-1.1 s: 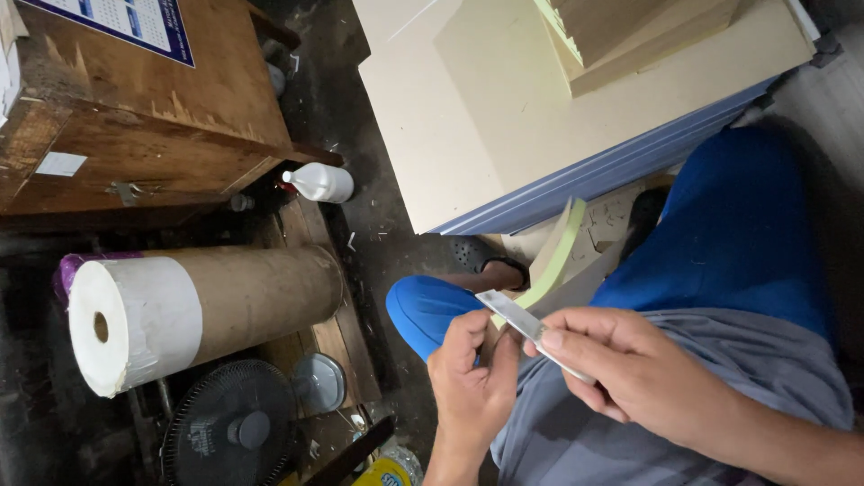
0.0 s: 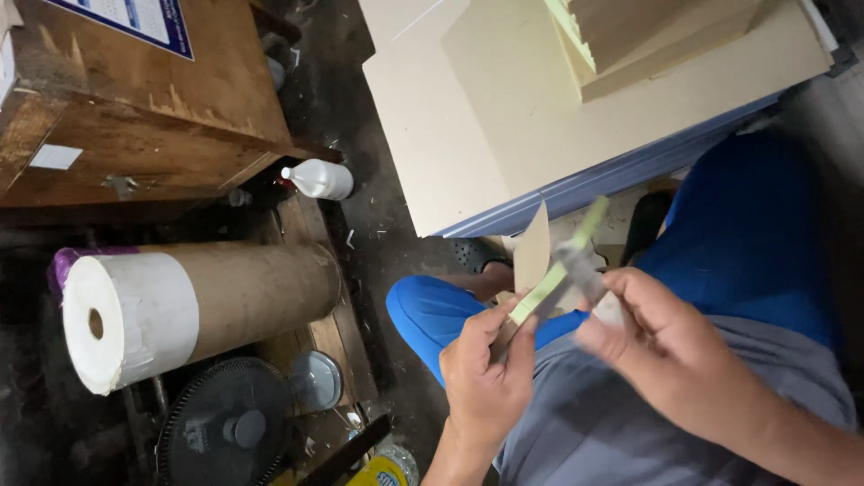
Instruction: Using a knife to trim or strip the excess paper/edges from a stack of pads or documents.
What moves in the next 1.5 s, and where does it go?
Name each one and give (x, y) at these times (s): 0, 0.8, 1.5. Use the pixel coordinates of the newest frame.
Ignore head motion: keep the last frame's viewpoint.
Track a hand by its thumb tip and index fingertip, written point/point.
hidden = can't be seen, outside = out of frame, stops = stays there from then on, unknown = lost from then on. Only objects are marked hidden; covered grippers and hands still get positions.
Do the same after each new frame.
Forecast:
flat steel knife: (591, 286) (564, 327) (557, 336)
stack of paper pads with light green edge: (547, 281) (569, 282) (573, 283)
right hand: (580, 331)/(574, 320) (589, 321)/(583, 345) (584, 338)/(577, 362)

